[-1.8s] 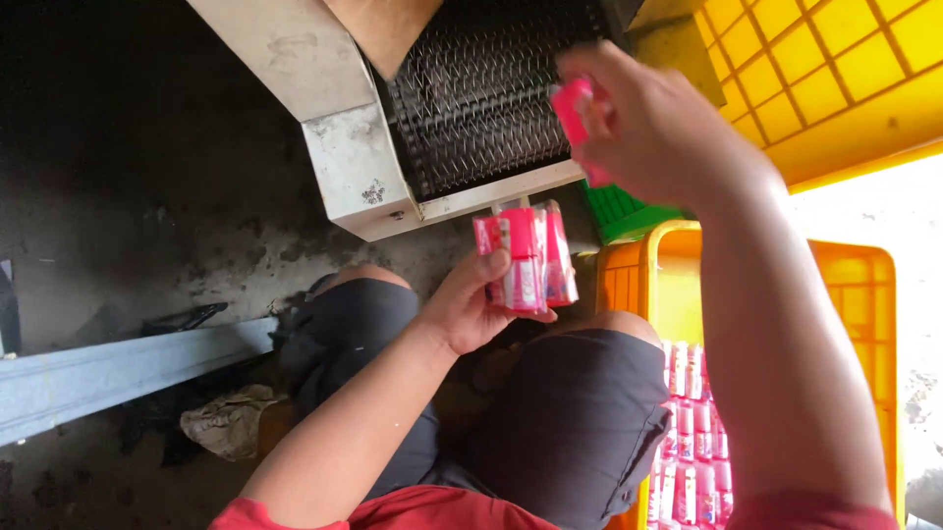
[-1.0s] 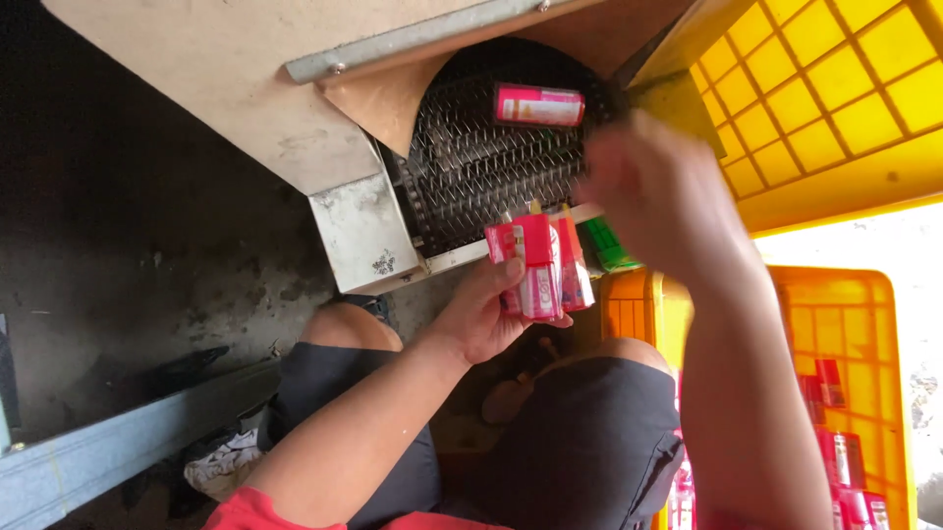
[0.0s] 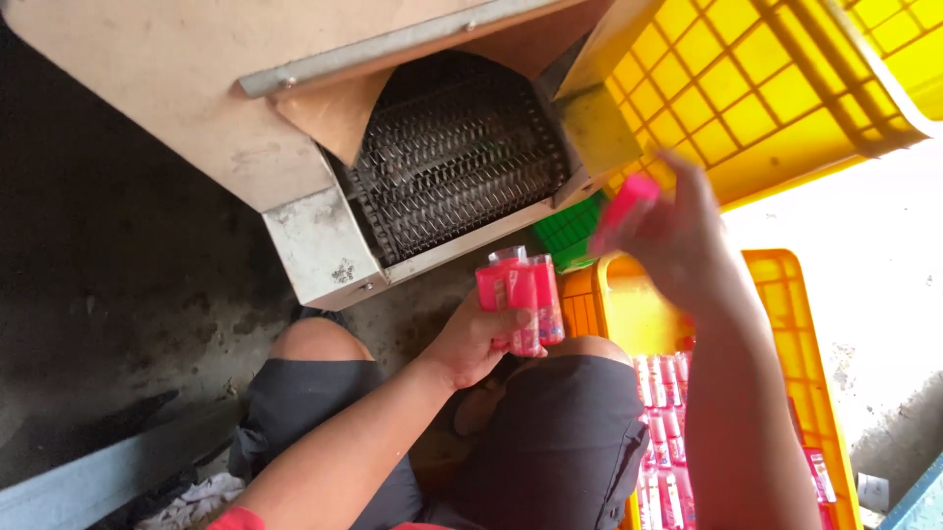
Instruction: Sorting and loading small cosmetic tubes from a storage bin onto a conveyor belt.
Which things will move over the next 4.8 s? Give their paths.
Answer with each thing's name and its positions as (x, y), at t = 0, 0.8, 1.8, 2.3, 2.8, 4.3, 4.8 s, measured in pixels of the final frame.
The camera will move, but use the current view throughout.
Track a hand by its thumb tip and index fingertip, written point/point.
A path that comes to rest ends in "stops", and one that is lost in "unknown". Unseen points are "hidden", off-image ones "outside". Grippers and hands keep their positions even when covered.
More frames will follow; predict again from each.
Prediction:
bunch of pink cosmetic tubes: (519, 302) (520, 284) (506, 281) (497, 282) (500, 275) hidden hidden
pink cosmetic tube: (625, 213) (632, 112) stops
pink cosmetic tube: hidden (561, 270) (472, 119) (472, 119) hidden hidden hidden
pink cosmetic tube: hidden hidden hidden (530, 206) (464, 135) hidden hidden
pink cosmetic tube: hidden hidden hidden hidden hidden (493, 272) (457, 159)
left hand: (526, 319)/(540, 284) (545, 304)/(542, 271) (522, 294)/(529, 268) (512, 277)/(514, 255) (514, 284)/(517, 265) (527, 295)/(513, 269) (517, 294)/(499, 266)
right hand: (613, 246)/(650, 158) (538, 314)/(554, 262) (541, 293)/(540, 229) (544, 241)/(551, 209) (510, 168)/(482, 128) (509, 298)/(504, 257) (495, 172)/(467, 133)

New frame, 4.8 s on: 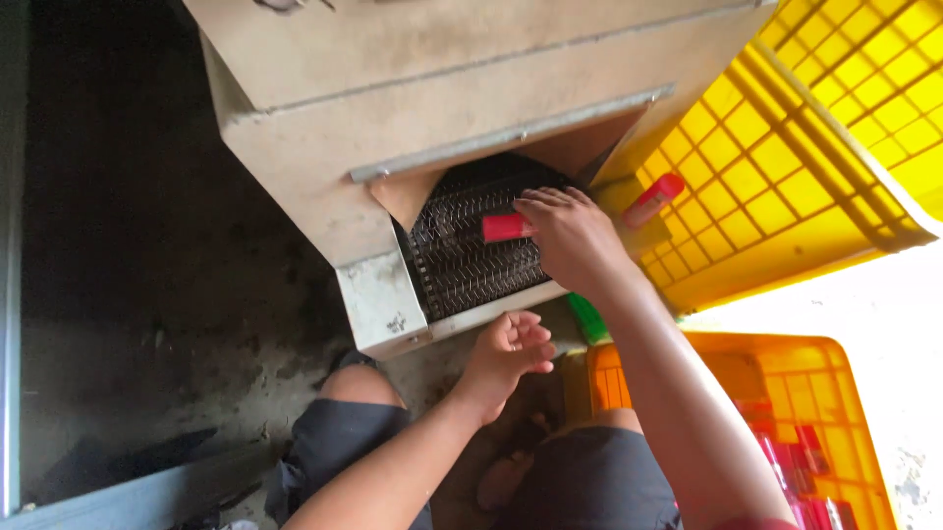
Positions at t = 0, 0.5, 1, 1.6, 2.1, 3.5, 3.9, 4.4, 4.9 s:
pink cosmetic tube: (651, 200) (651, 200) (651, 200) (651, 200) (651, 200) (576, 318) (582, 327) (577, 322) (572, 320)
pink cosmetic tube: (510, 227) (538, 201) hidden hidden hidden hidden hidden hidden hidden
clear plastic sleeve: hidden hidden hidden hidden hidden (630, 321) (631, 323) (606, 313) (566, 321)
left hand: (555, 347)/(537, 321) (579, 371)/(572, 346) (566, 372)/(559, 350) (572, 373)/(559, 354) (567, 362)/(557, 346) (543, 333)/(553, 316) (548, 334)/(563, 324) (548, 336)/(558, 316) (544, 332)/(547, 299)
right hand: (540, 239)/(518, 205) (714, 156)/(704, 143) (674, 160)/(670, 156) (752, 114)/(753, 112) (693, 190)/(702, 185) (666, 322)/(670, 319) (661, 318)/(667, 318) (593, 335)/(614, 262) (552, 357)/(561, 324)

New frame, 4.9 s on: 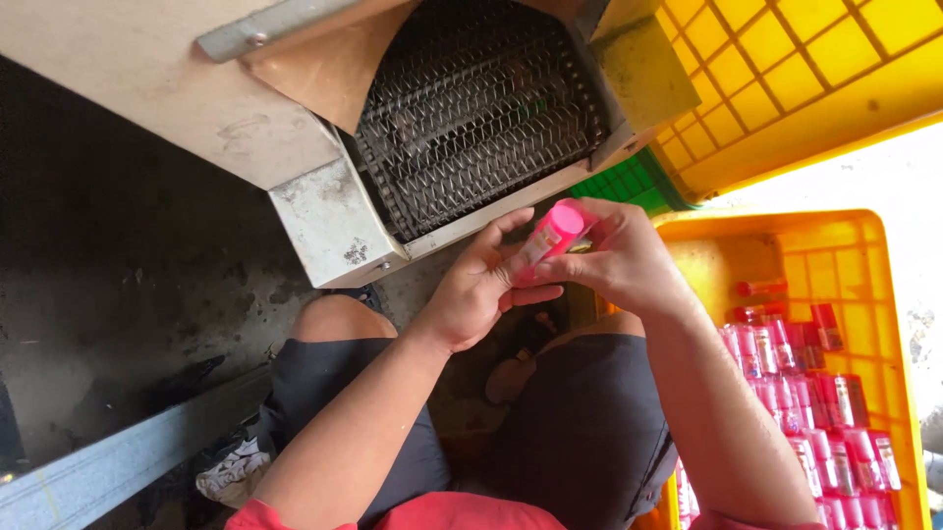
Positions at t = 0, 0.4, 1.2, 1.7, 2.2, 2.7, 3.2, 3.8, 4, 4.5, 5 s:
pink cosmetic tube: (548, 240) (466, 130) (541, 44) hidden hidden hidden hidden hidden hidden hidden hidden
clear plastic sleeve: (548, 240) (466, 129) hidden hidden hidden hidden hidden hidden hidden hidden hidden
bunch of pink cosmetic tubes: hidden hidden hidden (729, 333) (729, 333) (742, 341) (729, 340) (745, 330) (749, 330) (760, 330) (822, 293)
left hand: (521, 255)/(527, 213) (540, 274)/(542, 237) (664, 304)/(666, 270) (680, 352)/(661, 311) (639, 360)/(644, 322) (661, 361)/(670, 333) (690, 361)/(675, 337) (755, 354)/(713, 328) (765, 347)/(725, 334) (785, 344)/(737, 335) (855, 295)/(829, 298)
right hand: (529, 287)/(540, 245) (495, 133)/(488, 120) (819, 345)/(820, 332) (771, 344)/(817, 331) (774, 352)/(807, 342) (765, 376)/(779, 345) (763, 376)/(776, 343) (752, 372)/(755, 340) (759, 364)/(757, 336) (770, 358)/(771, 332) (834, 318)/(840, 312)

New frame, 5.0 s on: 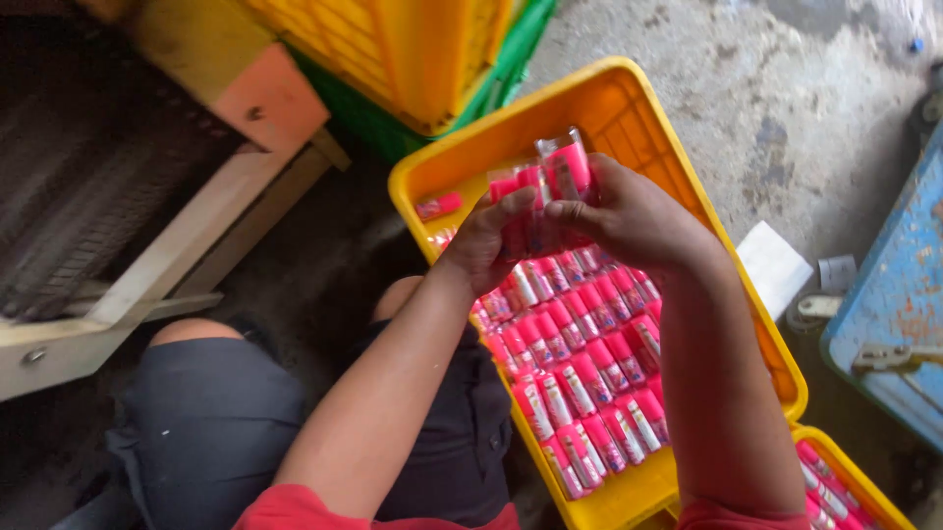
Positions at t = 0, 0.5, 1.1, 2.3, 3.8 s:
bunch of pink cosmetic tubes: (542, 188) (257, 238) (94, 284) (115, 278) (85, 271)
pink cosmetic tube: hidden (181, 172) outside outside hidden
left hand: (536, 182)/(529, 194) (180, 238)/(239, 199) outside/(60, 230) outside/(57, 228) outside/(23, 245)
right hand: (526, 214)/(557, 202) (215, 225)/(247, 195) outside outside outside

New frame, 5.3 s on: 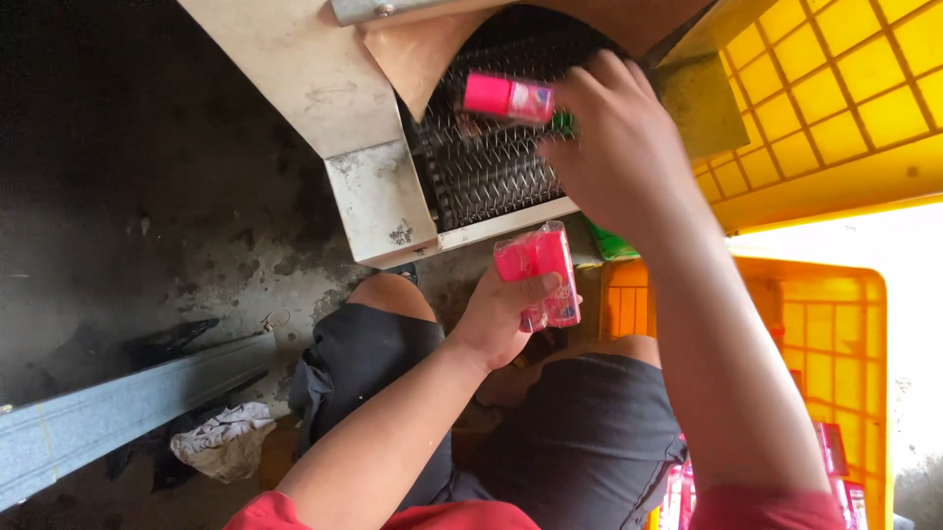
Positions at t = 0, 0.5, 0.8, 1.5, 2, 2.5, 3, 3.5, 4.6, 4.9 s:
bunch of pink cosmetic tubes: (538, 277) (554, 287) (555, 291) (536, 282) hidden hidden hidden hidden hidden hidden
pink cosmetic tube: (508, 99) (478, 22) (478, 22) hidden hidden hidden hidden hidden hidden hidden
pink cosmetic tube: hidden (598, 203) (540, 93) (540, 17) hidden hidden hidden hidden hidden hidden
pink cosmetic tube: hidden hidden hidden (572, 251) (500, 128) (501, 64) hidden hidden hidden hidden
pink cosmetic tube: hidden hidden hidden hidden (558, 278) (569, 262) (530, 163) (521, 114) hidden hidden
left hand: (551, 285)/(553, 242) (579, 287)/(567, 241) (577, 304)/(570, 244) (583, 280)/(570, 249) (559, 275)/(561, 247) (573, 283)/(573, 245) (543, 269)/(529, 232) (555, 276)/(545, 248) (682, 425)/(648, 371) (685, 405)/(644, 355)
right hand: (553, 147)/(555, 110) (611, 246)/(614, 193) (571, 105)/(550, 77) (589, 298)/(586, 234) (528, 150)/(511, 111) (569, 315)/(578, 240) (555, 171)/(550, 153) (650, 210)/(637, 172) (734, 400)/(744, 393) (691, 392)/(719, 381)

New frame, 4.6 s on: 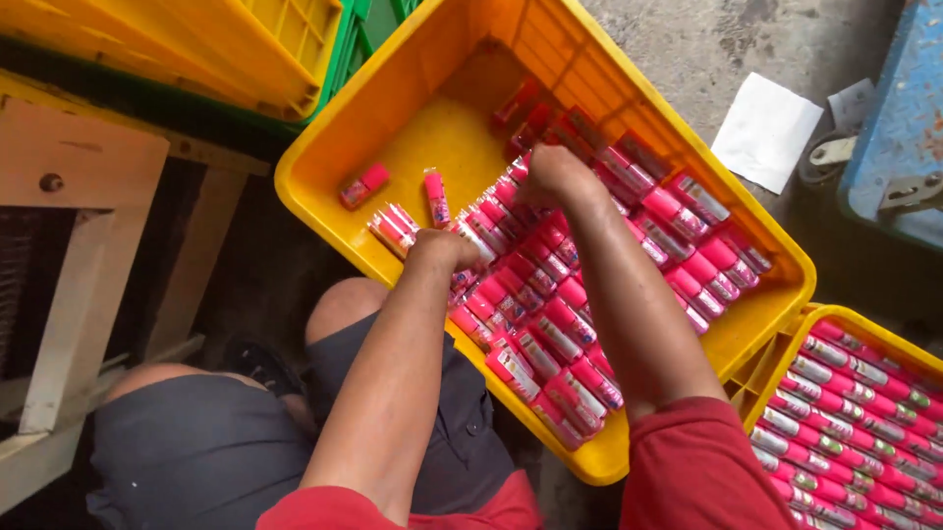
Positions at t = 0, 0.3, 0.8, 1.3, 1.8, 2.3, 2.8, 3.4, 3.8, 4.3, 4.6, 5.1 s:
bunch of pink cosmetic tubes: (489, 218) (477, 222) (467, 216) (471, 211) (463, 216) (452, 177) (218, 260) outside outside outside outside outside
left hand: (494, 276)/(442, 252) (480, 257)/(416, 246) (471, 245)/(413, 237) (469, 242)/(419, 233) (467, 224)/(432, 228) (465, 168)/(460, 167) (178, 249)/(205, 237) outside/(39, 352) outside outside outside outside
right hand: (522, 203)/(538, 180) (484, 235)/(515, 190) (479, 237)/(499, 190) (478, 242)/(490, 203) (465, 244)/(462, 224) (466, 208)/(479, 140) (217, 301)/(215, 150) outside outside outside outside outside

